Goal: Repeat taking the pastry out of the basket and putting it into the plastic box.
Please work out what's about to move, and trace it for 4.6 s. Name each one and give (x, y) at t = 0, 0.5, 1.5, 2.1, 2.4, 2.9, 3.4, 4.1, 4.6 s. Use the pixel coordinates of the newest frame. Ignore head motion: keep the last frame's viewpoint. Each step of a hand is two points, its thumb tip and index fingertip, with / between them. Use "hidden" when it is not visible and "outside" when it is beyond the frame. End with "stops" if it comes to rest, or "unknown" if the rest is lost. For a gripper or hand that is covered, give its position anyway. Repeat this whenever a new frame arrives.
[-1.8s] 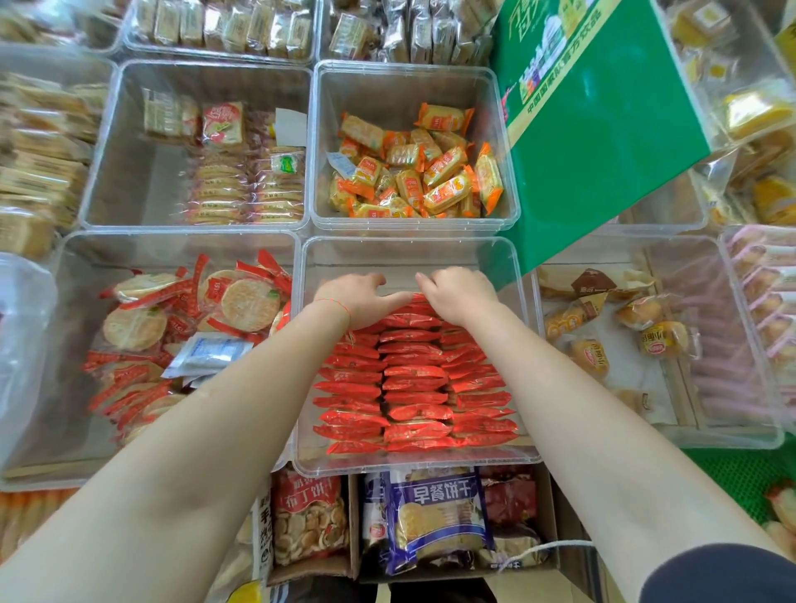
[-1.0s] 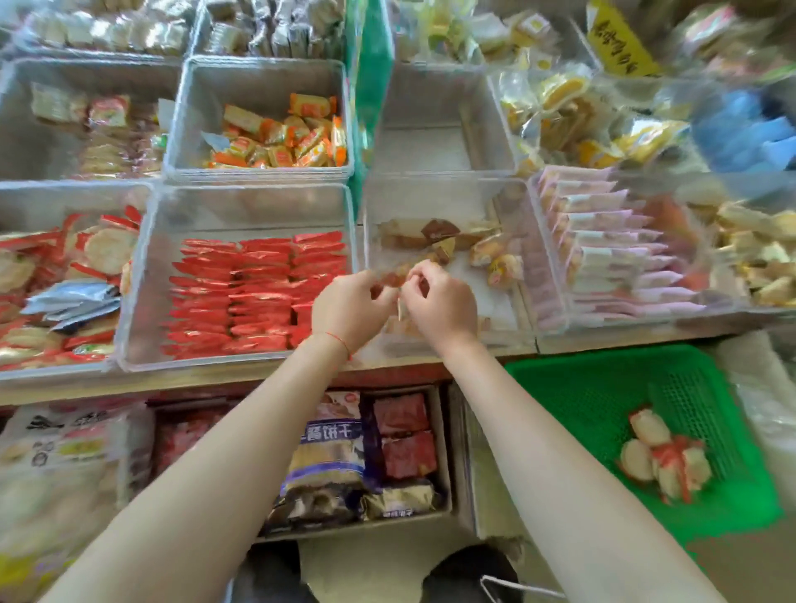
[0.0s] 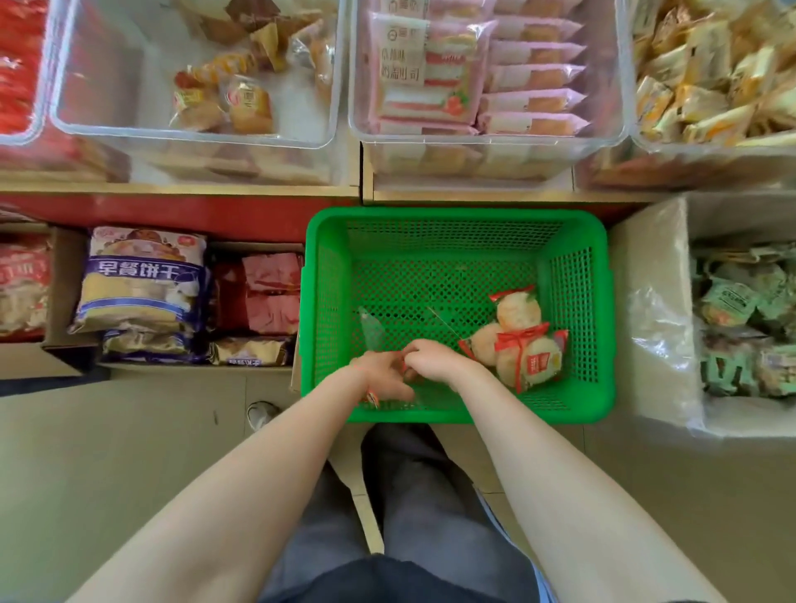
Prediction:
round pastry in red-edged wrapper: (399, 366) (437, 344) (398, 327) (403, 314) (398, 337) (295, 288) outside outside outside
round pastry in red-edged wrapper: (488, 344) (480, 342) (475, 351) (453, 285) (428, 300) (374, 211) (60, 185) outside outside
left hand: (417, 395)/(405, 373) (430, 301)/(441, 325) (397, 328)/(387, 316) (389, 313)/(409, 298) (407, 289)/(439, 298) (317, 233)/(349, 249) outside/(24, 181) outside outside
right hand: (409, 362)/(401, 366) (482, 317)/(490, 306) (474, 346)/(490, 308) (458, 275)/(440, 278) (431, 283)/(407, 282) (378, 230)/(373, 210) (69, 154)/(62, 163) outside outside

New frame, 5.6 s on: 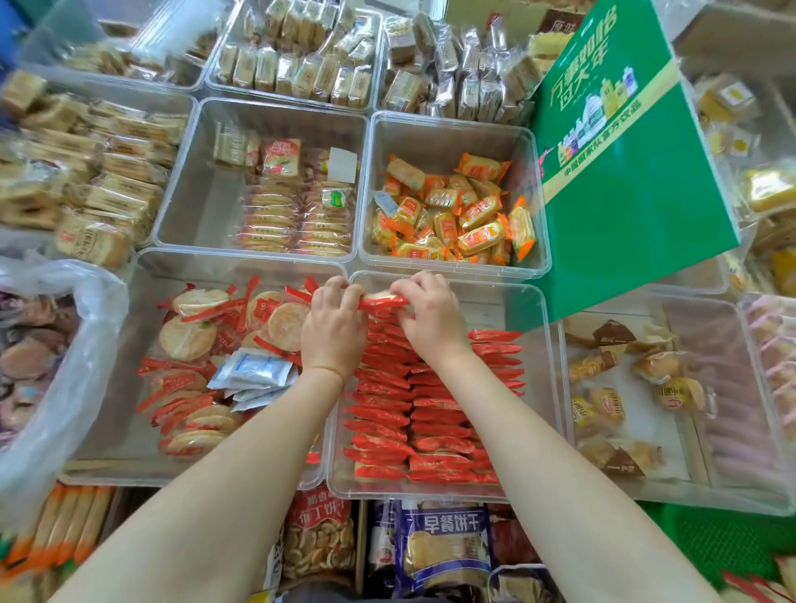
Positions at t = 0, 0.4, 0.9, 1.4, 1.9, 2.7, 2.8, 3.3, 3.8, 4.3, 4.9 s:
round pastry in red-edged wrapper: outside outside outside outside outside outside outside outside (778, 602) (759, 592) (739, 602)
left hand: (361, 314)/(358, 299) (371, 316)/(355, 290) (360, 317)/(353, 286) (356, 319)/(354, 290) (355, 321)/(353, 298) (769, 602)/(739, 588) outside/(760, 598) outside/(728, 588) outside/(785, 593) (776, 595)/(756, 593) outside/(730, 599)
right hand: (401, 305)/(394, 293) (401, 301)/(406, 305) (392, 309)/(394, 303) (380, 332)/(388, 301) (421, 412)/(426, 376) (774, 579)/(766, 563) (795, 585)/(785, 572) outside outside outside/(783, 566) outside

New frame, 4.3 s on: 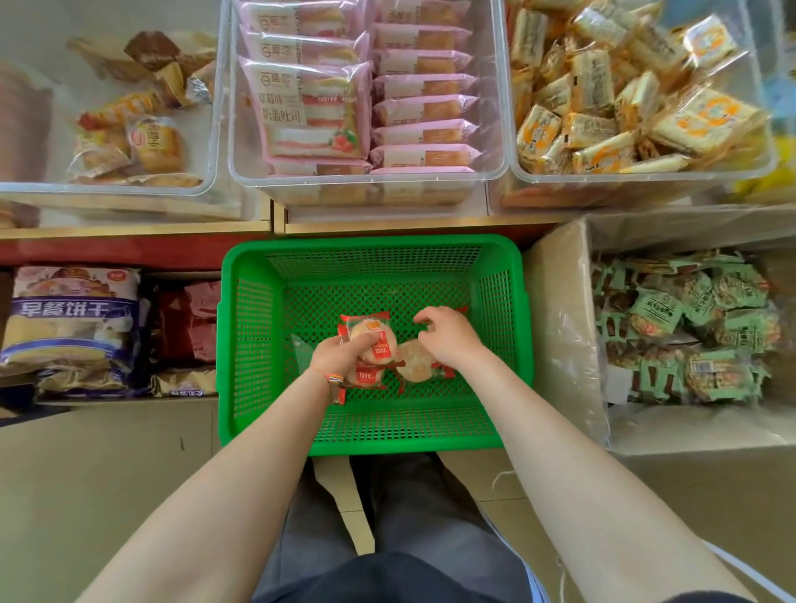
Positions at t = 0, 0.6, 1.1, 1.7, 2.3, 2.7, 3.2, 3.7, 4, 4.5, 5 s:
round pastry in red-edged wrapper: (371, 339) (357, 353) (313, 334) outside outside outside outside outside outside outside outside
round pastry in red-edged wrapper: (461, 313) (441, 328) (339, 305) outside outside outside outside hidden hidden hidden hidden
left hand: (375, 336)/(370, 342) (361, 350)/(351, 352) (310, 332)/(311, 325) outside outside outside outside outside outside outside outside
right hand: (423, 331)/(416, 317) (436, 335)/(447, 307) (329, 294)/(333, 312) outside outside outside outside outside outside outside outside

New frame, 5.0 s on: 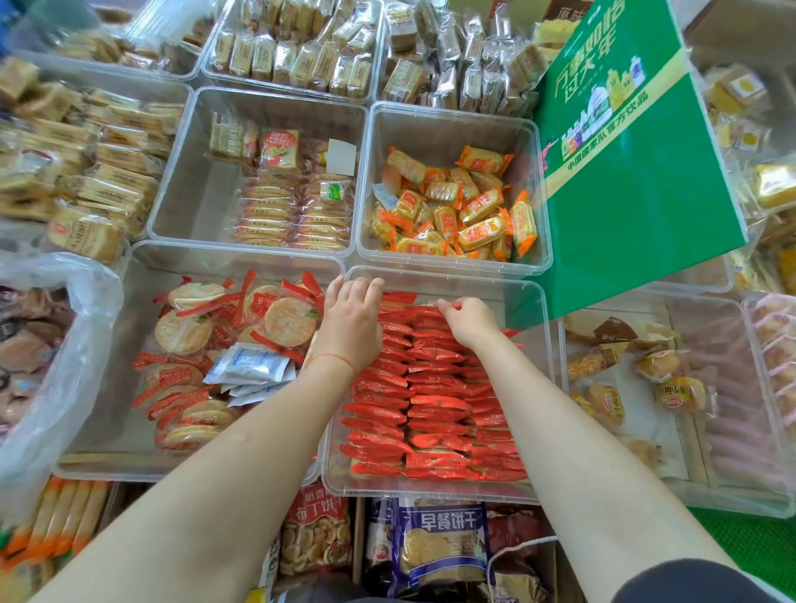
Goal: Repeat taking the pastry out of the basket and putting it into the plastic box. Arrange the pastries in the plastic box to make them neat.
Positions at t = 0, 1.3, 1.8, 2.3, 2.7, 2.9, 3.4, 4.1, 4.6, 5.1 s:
round pastry in red-edged wrapper: (673, 590) (673, 590) (673, 590) (673, 587) (689, 585) outside outside (417, 481) (416, 324) (409, 313)
round pastry in red-edged wrapper: outside outside outside outside outside outside outside (479, 496) (527, 325) (485, 319)
left hand: (368, 320)/(377, 284) (515, 430)/(507, 424) outside outside/(678, 565) outside/(678, 560) outside/(725, 582) outside (429, 488)/(435, 478) (415, 340)/(417, 324) (389, 326)/(391, 308)
right hand: (439, 297)/(448, 316) (563, 454)/(552, 450) (769, 602)/(758, 593) outside/(725, 579) outside outside outside (481, 530)/(490, 450) (533, 327)/(528, 307) (501, 319)/(492, 303)

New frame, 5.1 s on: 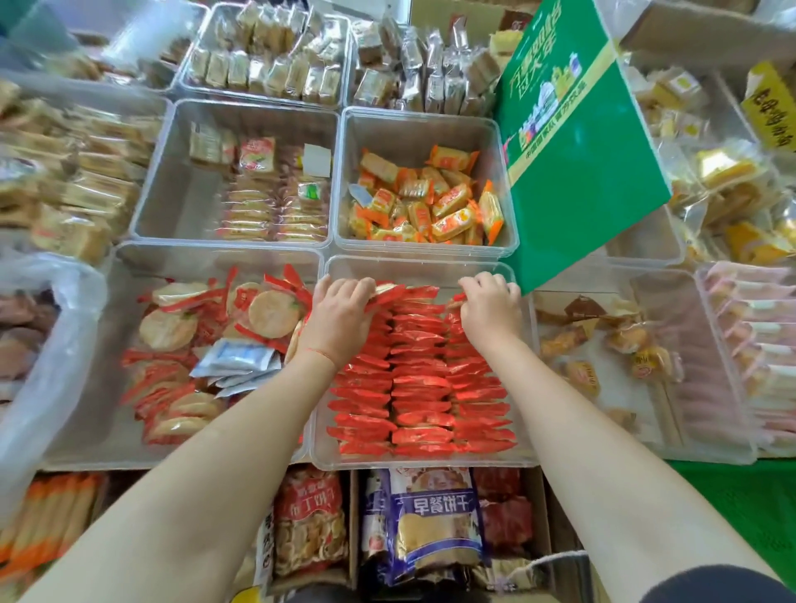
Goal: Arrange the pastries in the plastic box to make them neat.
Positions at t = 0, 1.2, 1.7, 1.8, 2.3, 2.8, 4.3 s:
round pastry in red-edged wrapper: (387, 296) (373, 286) stops
round pastry in red-edged wrapper: (459, 298) (469, 268) (457, 286) (456, 286) (460, 289) (467, 294) (467, 294)
left hand: (368, 308)/(369, 292) (375, 317)/(364, 286) (376, 317)/(363, 289) (376, 318)/(363, 289) (376, 317)/(362, 286) (376, 317)/(363, 290) (338, 317)/(325, 278)
right hand: (474, 297)/(465, 284) (492, 274)/(488, 254) (476, 296)/(470, 286) (481, 301)/(474, 287) (464, 309)/(463, 297) (453, 313)/(463, 284) (433, 337)/(445, 306)

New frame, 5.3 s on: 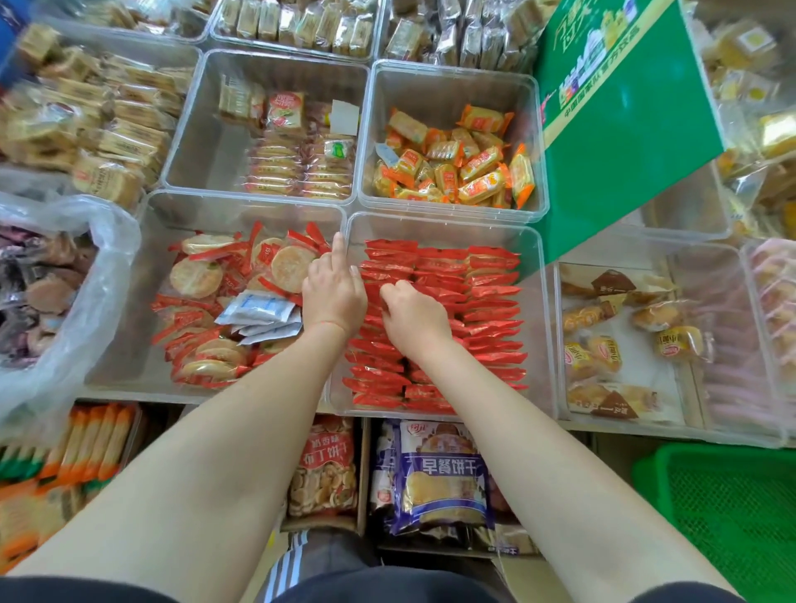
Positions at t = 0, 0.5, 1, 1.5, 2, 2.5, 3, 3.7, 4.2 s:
left hand: (350, 265)/(334, 233) (348, 300)/(330, 266) stops
right hand: (390, 306)/(390, 306) (372, 394)/(362, 395) (360, 387)/(354, 394) (370, 384)/(367, 382) (369, 374)/(357, 367) (382, 378)/(387, 366) (398, 363)/(387, 363) (374, 369)/(362, 363) (367, 357)/(371, 349)

